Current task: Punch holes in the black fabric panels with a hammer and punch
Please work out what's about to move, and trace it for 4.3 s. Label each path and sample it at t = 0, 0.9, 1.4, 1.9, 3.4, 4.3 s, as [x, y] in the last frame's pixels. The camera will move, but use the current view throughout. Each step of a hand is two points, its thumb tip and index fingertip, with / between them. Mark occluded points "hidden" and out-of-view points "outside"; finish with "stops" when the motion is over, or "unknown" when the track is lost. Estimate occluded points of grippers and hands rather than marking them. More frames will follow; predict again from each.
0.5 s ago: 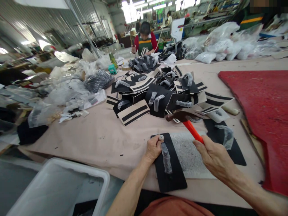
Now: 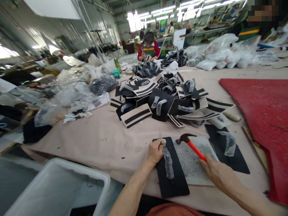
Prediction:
white-wrapped hole punch: [163, 142] [176, 170] hidden hidden [158, 138] [160, 139]
black fabric panel with wrapped handle: [184, 108] [184, 108] [184, 108] [175, 119] [169, 167] [169, 167]
left hand: [163, 143]/[166, 141] [178, 178]/[179, 177] unknown
right hand: [200, 156]/[205, 162] [170, 149]/[168, 144] [175, 127]/[178, 123] [185, 120]/[186, 126] [171, 156]/[164, 153] [170, 156]/[164, 152]

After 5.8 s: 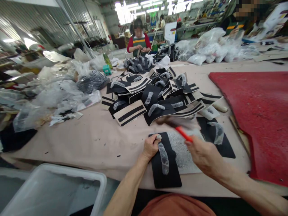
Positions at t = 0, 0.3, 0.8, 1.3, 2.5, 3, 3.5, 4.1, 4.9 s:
red and black claw hammer: hidden [188, 137] [192, 142] [192, 142] [192, 142] [192, 142] [190, 141] [214, 117] [187, 147]
white-wrapped hole punch: [158, 138] [158, 137] [157, 137] [118, 136] [155, 132] [157, 134] stops
black fabric panel with wrapped handle: [164, 160] [164, 159] [165, 161] [150, 140] [164, 157] stops
left hand: [159, 139]/[162, 137] [159, 139]/[162, 137] [155, 134]/[156, 134] [124, 134]/[121, 134] [156, 134]/[156, 131] [158, 136]/[160, 134] [159, 136]/[161, 134] [159, 136]/[161, 134] [159, 133]/[159, 133]

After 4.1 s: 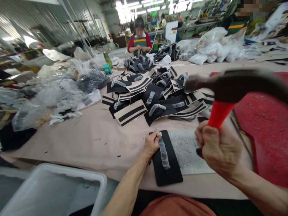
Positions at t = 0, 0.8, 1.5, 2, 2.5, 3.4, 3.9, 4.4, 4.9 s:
red and black claw hammer: [217, 119] [188, 148] [187, 145] [190, 147] [190, 147] [190, 147] [190, 147] [191, 148] [188, 129]
white-wrapped hole punch: [159, 135] [158, 136] [169, 158] [134, 170] [99, 182] [152, 134] [154, 134] [156, 135] [157, 135]
black fabric panel with wrapped handle: [159, 111] [159, 111] [159, 111] [159, 111] [152, 113] [164, 161] [163, 161] [164, 161] [164, 159]
left hand: [159, 137]/[162, 135] [159, 134]/[160, 134] [172, 162]/[172, 163] unknown
right hand: [197, 130]/[191, 135] [164, 148]/[158, 145] [183, 142]/[182, 137] [171, 117]/[170, 114] [154, 108]/[156, 107] [155, 153]/[161, 144] [155, 154]/[160, 145] [192, 153]/[195, 152] [185, 138]/[187, 144]

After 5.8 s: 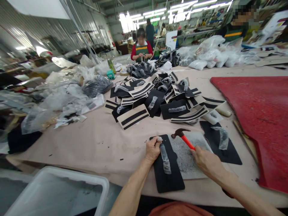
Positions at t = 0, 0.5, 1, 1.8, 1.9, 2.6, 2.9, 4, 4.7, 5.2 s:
red and black claw hammer: [189, 145] [193, 147] [193, 147] [193, 147] [193, 147] [193, 147] [193, 147] [193, 148] [179, 145] [188, 146]
white-wrapped hole punch: [159, 140] [139, 135] [167, 159] [167, 171] [165, 162] [152, 136] [155, 137] [159, 141] [160, 143] [159, 140]
black fabric panel with wrapped handle: [167, 163] [165, 163] [166, 163] [167, 170] [163, 163] [166, 163] [167, 164] [168, 165] [168, 166] [167, 162]
left hand: [160, 141]/[163, 139] [142, 133]/[141, 135] [172, 162]/[173, 160] [162, 168]/[168, 174] [163, 162]/[170, 166] [156, 137]/[155, 136] [158, 138]/[156, 135] [160, 142]/[162, 140] stops
right hand: [191, 148]/[194, 152] [167, 154]/[161, 148] [171, 147]/[169, 142] [173, 165]/[169, 166] [171, 162]/[171, 164] [165, 161]/[165, 162] [163, 161]/[163, 146] [195, 151]/[197, 150] [183, 147]/[188, 152] [190, 153]/[195, 157]

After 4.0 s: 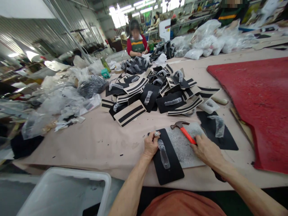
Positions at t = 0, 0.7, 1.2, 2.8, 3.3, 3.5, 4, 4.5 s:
red and black claw hammer: [190, 139] [174, 136] [184, 137] [192, 140] stops
white-wrapped hole punch: [157, 134] [157, 136] [157, 134] [166, 157] [150, 154] [145, 152] [132, 149] [151, 131]
black fabric panel with wrapped handle: [217, 130] [217, 130] [217, 130] [217, 130] [215, 127] [216, 127] [172, 146] [164, 156]
left hand: [157, 135]/[159, 133] [158, 136]/[161, 135] [157, 136]/[160, 134] [171, 162]/[169, 158] unknown
right hand: [192, 142]/[194, 141] [178, 138]/[183, 143] [187, 143]/[192, 147] [167, 145]/[161, 138] [214, 122]/[219, 118] [216, 122]/[220, 120] [174, 140]/[176, 128] [161, 151]/[162, 142]

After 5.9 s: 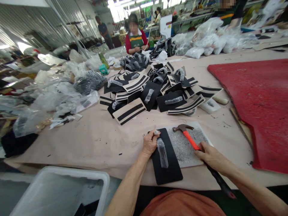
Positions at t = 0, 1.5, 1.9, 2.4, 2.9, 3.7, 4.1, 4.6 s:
white-wrapped hole punch: [157, 133] [157, 133] [142, 129] [128, 139] [151, 131] [154, 129] [155, 128] [157, 129]
black fabric panel with wrapped handle: [165, 156] [165, 156] [164, 158] [161, 151] [165, 152] [167, 150] [168, 150] [167, 153]
left hand: [158, 134]/[160, 132] [158, 135]/[161, 133] [145, 128]/[145, 129] [132, 138]/[132, 136] [154, 132]/[154, 131] [156, 130]/[157, 129] [157, 130]/[159, 129] [159, 131]/[161, 129]
right hand: [195, 151]/[199, 152] [178, 144]/[173, 137] [163, 146]/[157, 146] [160, 144]/[164, 141] [159, 149]/[162, 140] [158, 150]/[161, 143] [167, 146]/[168, 139] [194, 145]/[196, 150]

